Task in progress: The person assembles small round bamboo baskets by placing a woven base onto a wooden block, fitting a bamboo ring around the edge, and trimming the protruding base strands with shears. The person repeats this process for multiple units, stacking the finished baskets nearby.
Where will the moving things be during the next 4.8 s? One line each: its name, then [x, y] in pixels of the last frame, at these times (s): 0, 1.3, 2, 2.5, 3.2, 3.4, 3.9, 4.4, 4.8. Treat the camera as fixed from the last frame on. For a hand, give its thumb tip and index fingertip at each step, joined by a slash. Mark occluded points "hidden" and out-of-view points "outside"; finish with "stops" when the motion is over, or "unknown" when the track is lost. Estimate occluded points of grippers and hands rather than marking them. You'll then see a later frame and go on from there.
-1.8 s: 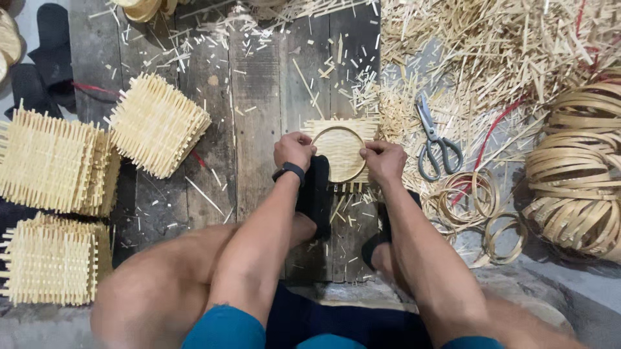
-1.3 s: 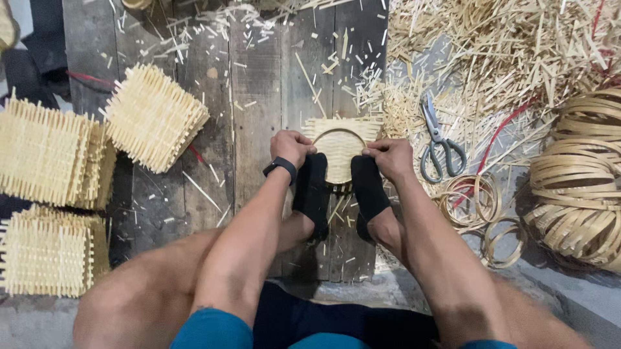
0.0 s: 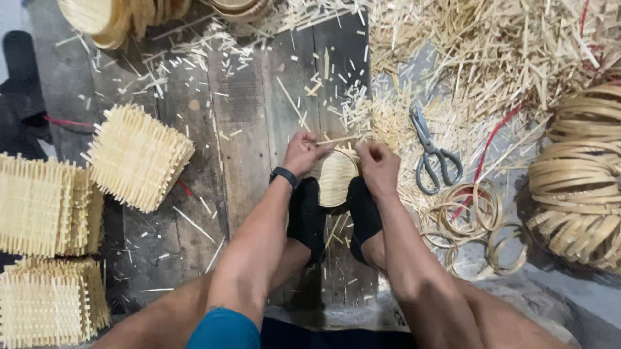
metal shears: [431, 150] [438, 151] [446, 159] [455, 176] [407, 174] [410, 175] [405, 169] [399, 167] [404, 171]
bamboo ring: [336, 178] [341, 173] [340, 163] [358, 164] [356, 163] [357, 164] [361, 174] stops
round wooden block with a foot: hidden [343, 173] [342, 165] [358, 166] [358, 165] [359, 166] [366, 175] stops
left hand: [332, 142]/[320, 135] [340, 205]/[342, 188] [352, 184]/[336, 154] [362, 187]/[368, 159] [367, 185]/[368, 160] [362, 182]/[353, 151] [356, 185]/[369, 156] [378, 187]/[370, 154] [370, 191]/[360, 154]
right hand: [354, 148]/[355, 151] [437, 183]/[451, 169] [438, 170]/[439, 169] [424, 188]/[420, 196] [409, 191]/[425, 180] [416, 188]/[427, 183] [412, 187]/[429, 172] stops

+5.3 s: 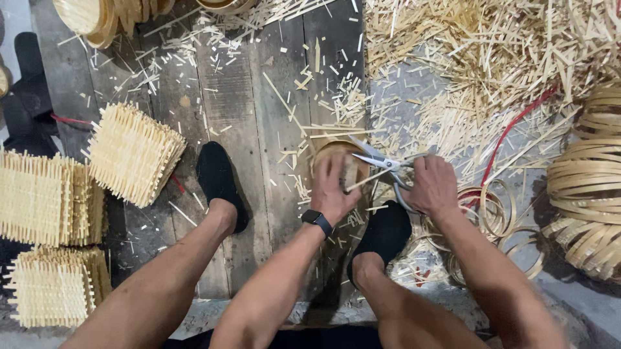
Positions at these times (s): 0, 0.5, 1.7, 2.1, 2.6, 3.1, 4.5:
metal shears: [392, 166] [392, 165] [395, 164] [433, 159] [431, 147] stops
bamboo ring: [341, 167] [344, 169] [346, 170] [346, 168] [356, 175] [352, 178] [328, 166]
round wooden block with a foot: [344, 170] [348, 171] [350, 171] [349, 170] [360, 186] [353, 175] [328, 214]
left hand: [357, 183]/[339, 148] [347, 188]/[345, 153] [351, 199]/[363, 179] [340, 153]/[324, 138] [347, 160]/[349, 153] [326, 176]/[333, 172] [317, 134]/[318, 147]
right hand: [398, 186]/[423, 172] [402, 182]/[420, 168] [407, 184]/[426, 166] [428, 175]/[446, 168] [377, 177]/[378, 172] [376, 189]/[373, 191] [369, 193]/[365, 187]

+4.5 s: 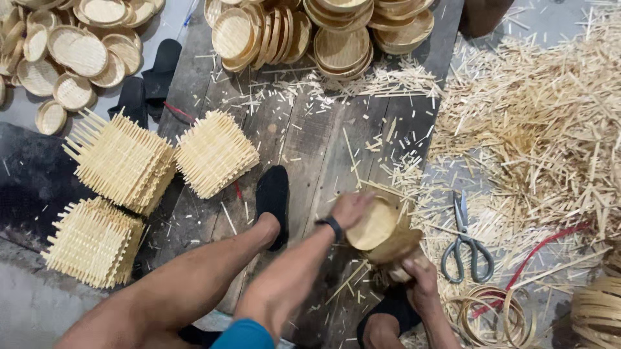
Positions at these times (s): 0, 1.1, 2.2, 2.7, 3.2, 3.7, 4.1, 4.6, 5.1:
round wooden block with a foot: [397, 252] [375, 232] [374, 235] [374, 235] hidden hidden hidden hidden hidden
woven bamboo base: hidden hidden [267, 135] [369, 194] [374, 227] [373, 229] [374, 227] [369, 250] [374, 231]
woven bamboo base: [215, 153] [215, 153] [266, 133] [369, 191] [375, 224] [373, 226] [375, 225] [373, 214] [256, 146]
left hand: [373, 192]/[366, 204] [286, 175]/[280, 161] [249, 148]/[247, 147] [330, 178]/[328, 177] [341, 212]/[339, 210] [338, 214]/[338, 216] [341, 213]/[340, 209] [333, 203]/[333, 202] [294, 192]/[266, 178]
right hand: [406, 258]/[401, 252] [401, 244]/[396, 240] [407, 257]/[397, 258] [428, 238]/[414, 233] [406, 242]/[406, 239] [415, 242]/[404, 238] [415, 244]/[408, 243] [406, 246]/[406, 240] [394, 248]/[403, 245]

